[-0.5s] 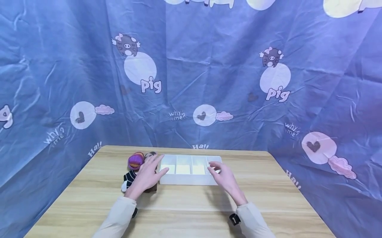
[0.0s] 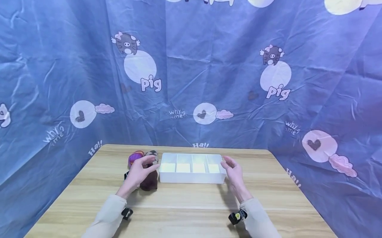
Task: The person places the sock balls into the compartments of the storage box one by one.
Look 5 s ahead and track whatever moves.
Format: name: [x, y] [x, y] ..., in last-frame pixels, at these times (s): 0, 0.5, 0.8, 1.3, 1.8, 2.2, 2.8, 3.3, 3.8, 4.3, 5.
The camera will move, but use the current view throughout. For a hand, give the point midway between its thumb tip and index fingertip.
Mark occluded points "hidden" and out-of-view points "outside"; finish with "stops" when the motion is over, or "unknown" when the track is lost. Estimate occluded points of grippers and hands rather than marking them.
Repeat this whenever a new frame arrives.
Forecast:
black and white striped sock ball: [127, 177] [127, 177] [127, 177] [127, 177] [127, 177] [131, 180] [130, 181] [130, 182] [128, 177] [133, 167] [148, 160]
left hand: [159, 162] [147, 164] [143, 166] [136, 172] [135, 175] [136, 177] [135, 182] [133, 183] [130, 176] [135, 167] [148, 160]

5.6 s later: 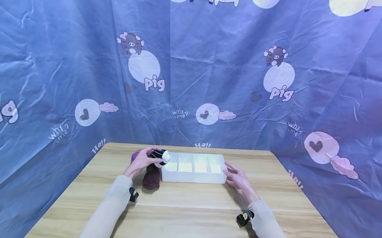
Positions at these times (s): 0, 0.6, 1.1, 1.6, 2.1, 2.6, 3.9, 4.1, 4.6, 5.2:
black and white striped sock ball: [161, 157] [168, 157] [170, 160] [170, 163] stops
left hand: [164, 157] [171, 157] [175, 160] [176, 160] [173, 160] [171, 159] [154, 165] [152, 167] [154, 171] [156, 175]

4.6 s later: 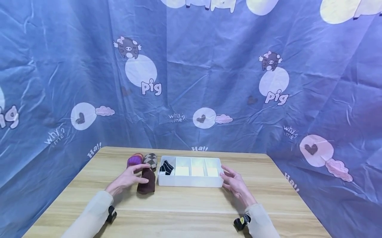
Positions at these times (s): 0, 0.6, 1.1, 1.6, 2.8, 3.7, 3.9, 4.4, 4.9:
dark brown sock ball: [146, 181] [147, 181] [146, 182] [146, 180] [155, 162] [172, 161] [175, 161] [179, 163] [181, 164]
left hand: [151, 175] [153, 178] [152, 181] [151, 180] [160, 158] [176, 156] [178, 156] [184, 159] [186, 160]

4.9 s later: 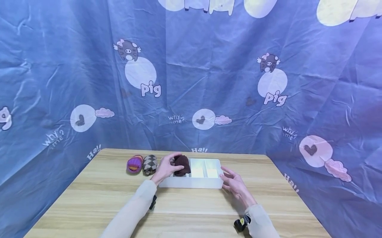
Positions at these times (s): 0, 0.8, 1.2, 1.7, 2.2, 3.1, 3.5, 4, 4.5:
left hand: [186, 161] [189, 166] [188, 168] [188, 167] [185, 163] [163, 161] [153, 160] [141, 156] [135, 157]

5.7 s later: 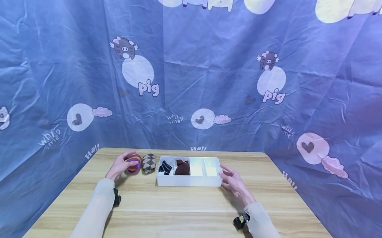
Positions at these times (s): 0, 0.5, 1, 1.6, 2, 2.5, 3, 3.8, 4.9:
purple and orange striped sock ball: [133, 164] [133, 166] [133, 166] [136, 161] [145, 159] [157, 158] [170, 159] [183, 160] [197, 164]
left hand: [138, 158] [140, 163] [139, 164] [142, 157] [149, 154] [161, 153] [176, 154] [189, 155] [204, 160]

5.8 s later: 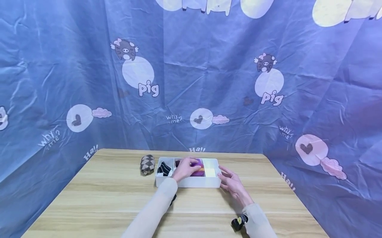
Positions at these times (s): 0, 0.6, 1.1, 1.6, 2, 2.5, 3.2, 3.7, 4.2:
left hand: [204, 167] [204, 167] [202, 162] [193, 159] [178, 159] [168, 159] [151, 156] [153, 158] [154, 161]

